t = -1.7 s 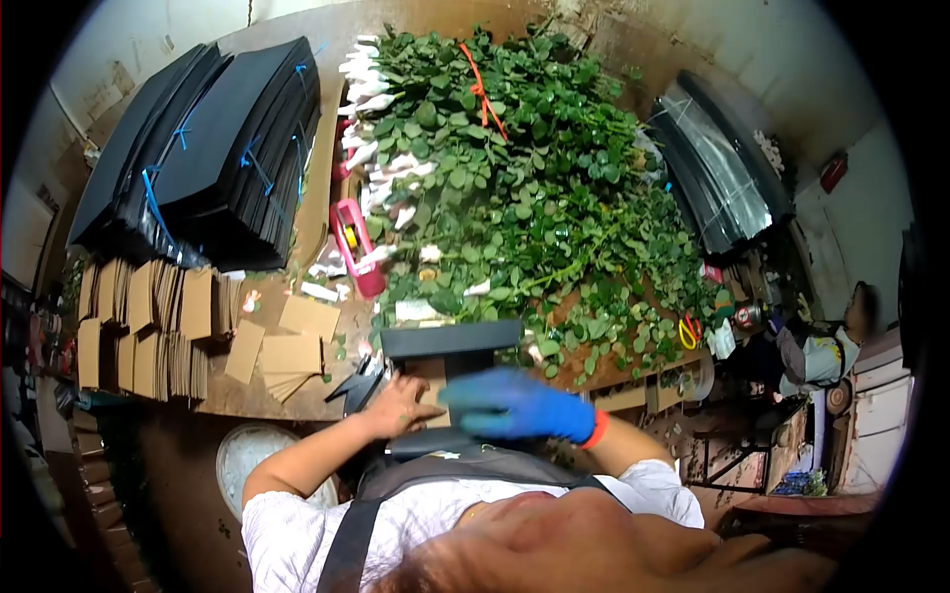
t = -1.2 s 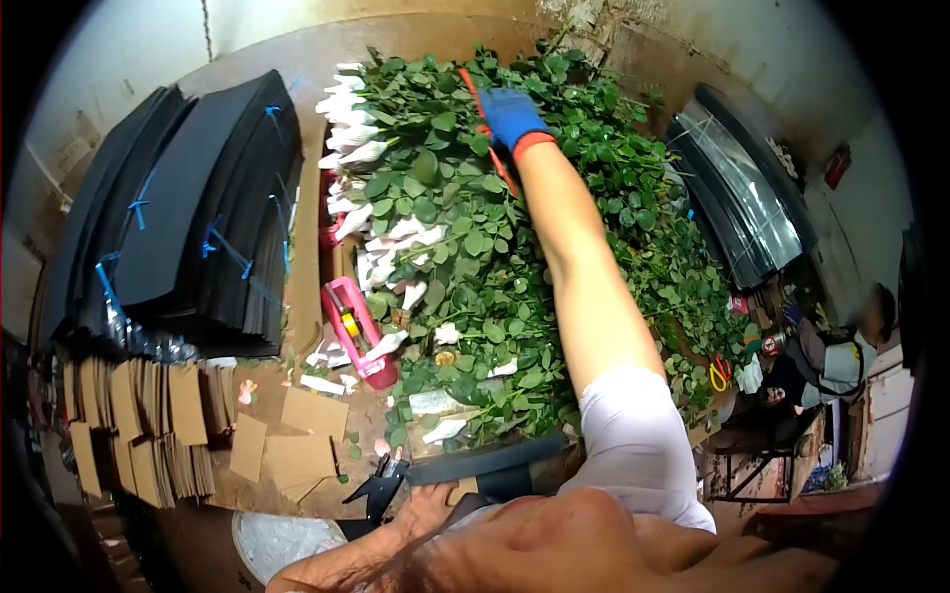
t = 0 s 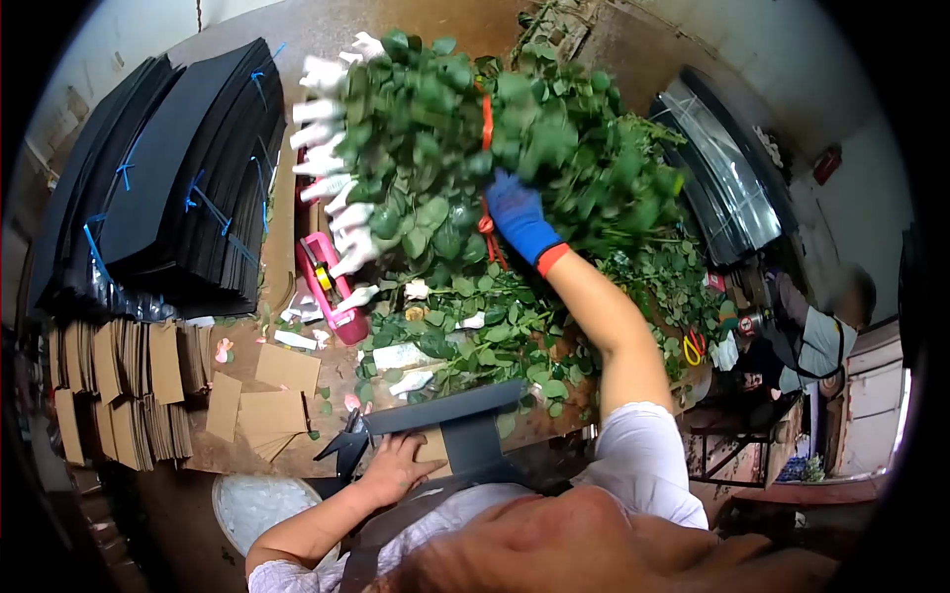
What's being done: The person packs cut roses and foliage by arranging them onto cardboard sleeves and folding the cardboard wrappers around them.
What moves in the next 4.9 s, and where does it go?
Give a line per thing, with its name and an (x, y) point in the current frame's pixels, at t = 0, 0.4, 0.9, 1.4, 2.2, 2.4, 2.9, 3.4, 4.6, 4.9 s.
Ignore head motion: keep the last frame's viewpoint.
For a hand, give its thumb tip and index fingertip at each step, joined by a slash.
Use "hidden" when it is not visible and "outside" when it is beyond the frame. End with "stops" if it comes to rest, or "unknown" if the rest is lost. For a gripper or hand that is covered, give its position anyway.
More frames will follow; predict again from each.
large bundle of leafy roses: (475, 156) (502, 184) stops
orange-red ribbon: (487, 178) (556, 256) (490, 354) stops
rose with white bud sleeve: hidden hidden hidden (499, 252) (533, 431) (523, 440) (512, 447) (512, 447) hidden hidden
rose with white bud sleeve: hidden hidden hidden hidden hidden hidden (485, 304) (573, 350) hidden hidden
rose with white bud sleeve: hidden hidden hidden hidden hidden hidden hidden hidden (525, 478) (511, 445)
left hand: (425, 478)/(443, 463) (424, 478)/(444, 462) (426, 479)/(445, 463) (425, 479)/(445, 464) (435, 487)/(422, 443) (430, 482)/(427, 461) (430, 484)/(431, 469) (431, 484)/(433, 471) (423, 478)/(418, 442) (430, 483)/(426, 445)
right hand: (489, 191)/(484, 177) (546, 325)/(539, 306) (545, 325)/(552, 313) (538, 264)/(535, 251) (591, 432)/(571, 424) (586, 409)/(571, 399) (493, 293)/(487, 278) (615, 343)/(593, 325) (569, 467)/(549, 455) (533, 442)/(520, 432)

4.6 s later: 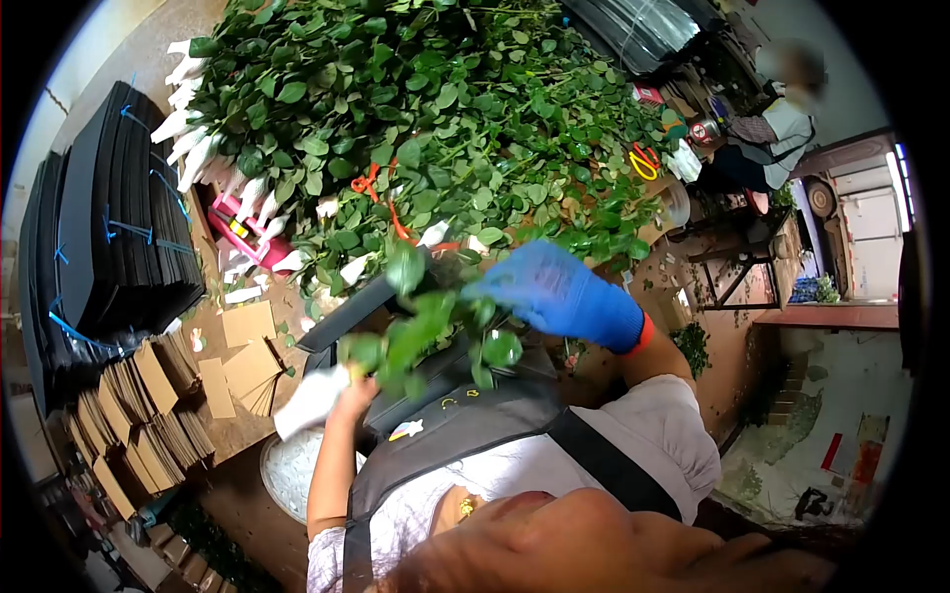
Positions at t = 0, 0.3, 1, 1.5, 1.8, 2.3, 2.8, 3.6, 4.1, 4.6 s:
orange-red ribbon: (386, 205) (386, 205) (386, 205) (386, 205) (386, 205) (386, 205) (353, 178) (505, 316) (498, 304) (498, 304)
rose with white bud sleeve: (438, 323) (461, 306) (469, 299) hidden hidden hidden hidden hidden hidden hidden
rose with white bud sleeve: hidden hidden (480, 140) (467, 282) (464, 293) (464, 293) (464, 293) hidden hidden hidden
rose with white bud sleeve: hidden hidden hidden hidden hidden (383, 174) (366, 145) (458, 273) (473, 272) (467, 279)
left hand: (394, 370)/(374, 336) (399, 373)/(380, 335) (390, 355)/(389, 335) (390, 358)/(374, 329) (389, 356)/(377, 330) (385, 345)/(378, 330) (383, 339)/(380, 332) (379, 340)/(355, 318) (382, 340)/(364, 321) (383, 338)/(365, 318)
right hand: (503, 303)/(471, 296) (488, 297)/(473, 291) (546, 155)/(517, 138) (495, 265)/(485, 258) (475, 233)/(471, 226) (408, 132)/(400, 123) (416, 129)/(406, 112) (512, 239)/(508, 229) (511, 240)/(514, 228) (511, 261)/(534, 261)

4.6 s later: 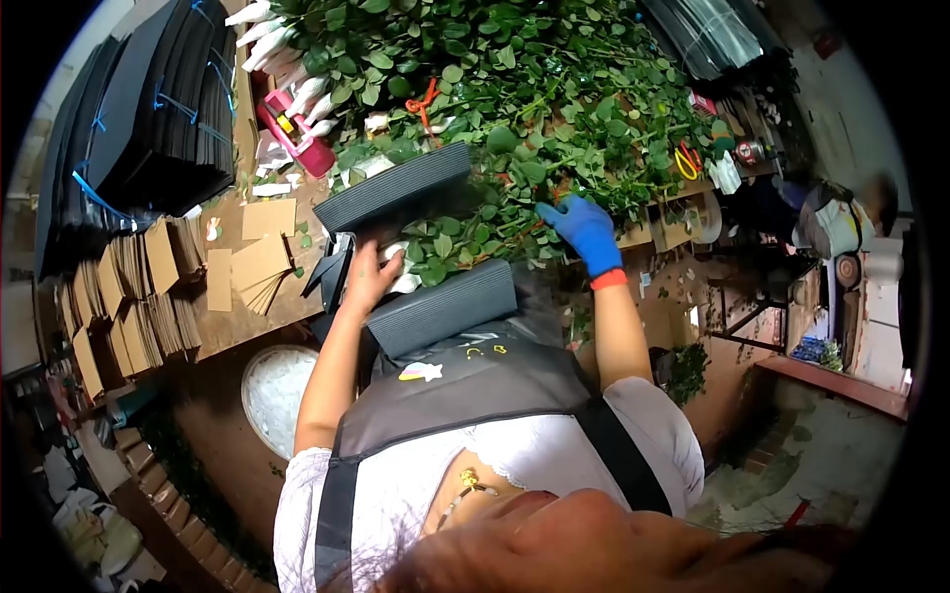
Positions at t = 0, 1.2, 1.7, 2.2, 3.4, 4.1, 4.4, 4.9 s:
bunch of leafy roses: hidden outside outside (455, 109) (442, 97) stops
rose with white bud sleeve: hidden hidden hidden hidden hidden hidden (465, 118) (466, 227)
right hand: (544, 208)/(566, 217) (526, 198)/(533, 182) outside (495, 133)/(495, 123) (460, 60)/(462, 44) (536, 113)/(529, 93) (503, 95)/(500, 89) (536, 165)/(503, 152)

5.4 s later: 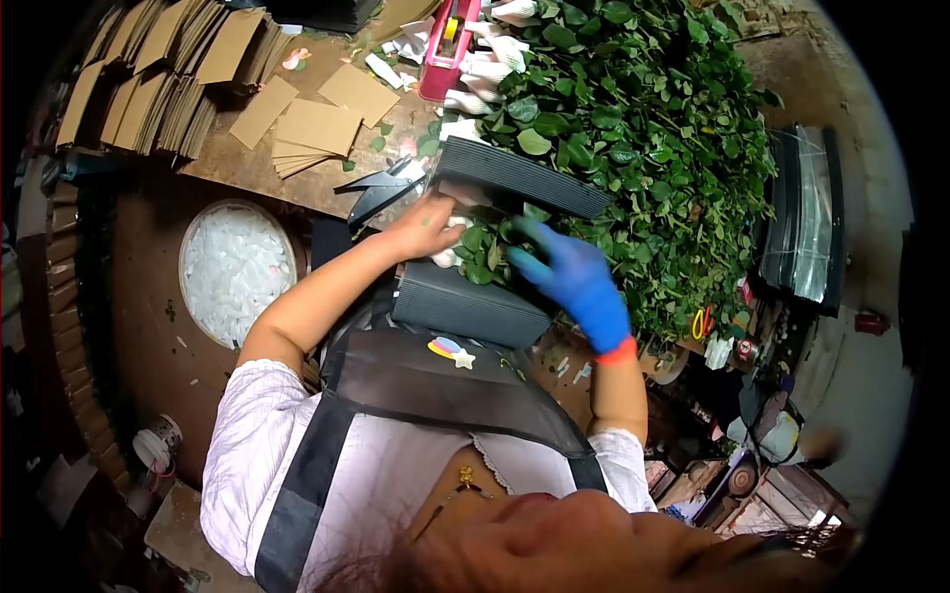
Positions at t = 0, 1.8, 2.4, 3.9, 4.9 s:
rose with white bud sleeve: (520, 252) (481, 246) (481, 246) hidden hidden
left hand: (461, 229)/(457, 204) (441, 208)/(428, 208) (415, 208)/(408, 217) (438, 263)/(433, 195) (450, 233)/(448, 210)
right hand: (523, 253)/(535, 231) (481, 223)/(495, 216) (478, 229)/(494, 221) (466, 260)/(476, 254) (471, 233)/(477, 224)

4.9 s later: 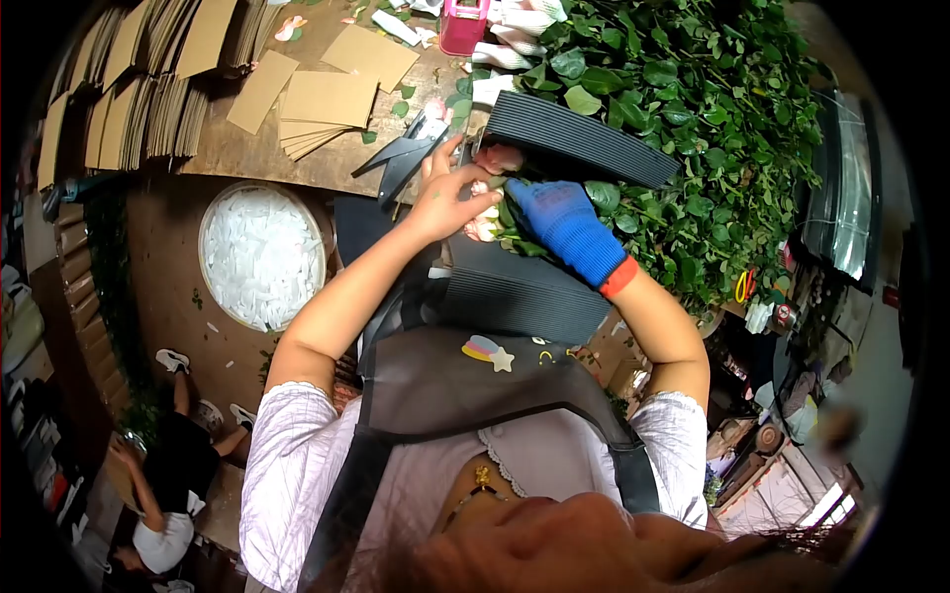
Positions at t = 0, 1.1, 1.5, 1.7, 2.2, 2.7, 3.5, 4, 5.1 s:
black corrugated sheet: hidden hidden hidden hidden hidden hidden (616, 108) (578, 115) (551, 122)
left hand: (493, 204)/(488, 179) (492, 198)/(479, 160) (502, 185)/(490, 159) (497, 187)/(489, 163) (498, 186)/(487, 156) unknown
right hand: (516, 204)/(522, 192) (515, 193)/(517, 175) (521, 183)/(529, 177) (514, 181)/(525, 175) (518, 188)/(508, 165) (572, 223)/(569, 185) (597, 238)/(608, 242) (532, 246)/(521, 227) (332, 135)/(314, 91)

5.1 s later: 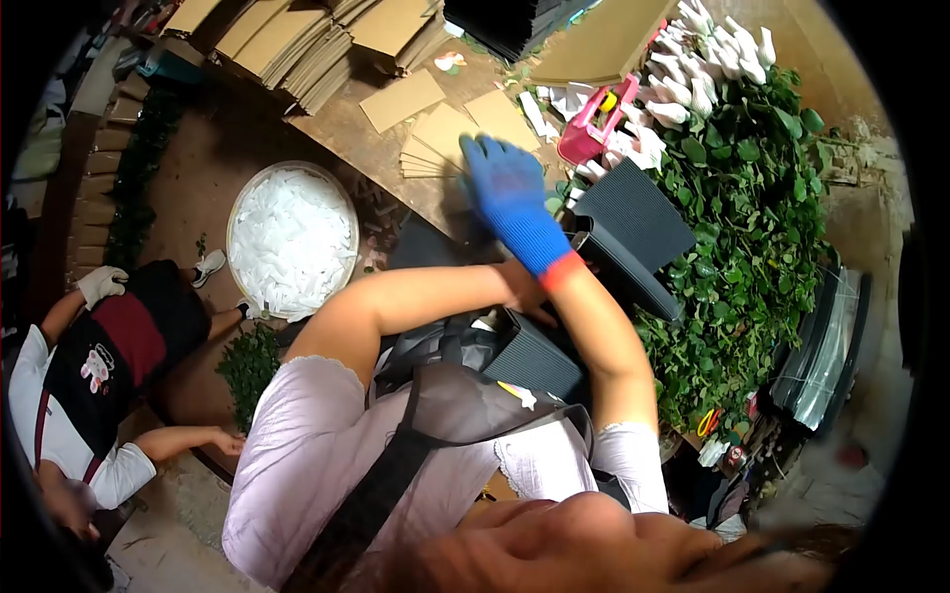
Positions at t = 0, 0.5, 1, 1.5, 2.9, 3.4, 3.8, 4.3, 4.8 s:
small brown cardboard piece: (450, 133) (464, 140) (565, 294) (560, 289) (602, 303) stops
rose with white bud sleeve: hidden hidden hidden hidden (713, 267) (776, 285) (630, 368) (615, 365) (615, 365)
rose with white bud sleeve: hidden hidden hidden hidden hidden hidden hidden (702, 267) (821, 287)
left hand: (560, 320)/(591, 287) (560, 322)/(592, 285) (557, 316)/(582, 288) (552, 294)/(563, 287) (552, 303)/(564, 294) (551, 306)/(563, 296) (545, 328)/(578, 281) (543, 328)/(554, 312) (543, 329)/(554, 313)
right hand: (467, 178)/(473, 135) (478, 146)/(490, 141) (580, 303)/(581, 314) (575, 298)/(579, 312) (714, 282)/(726, 269) (767, 299)/(779, 279) (636, 384)/(635, 364) (716, 297)/(727, 282) (824, 331)/(846, 319)

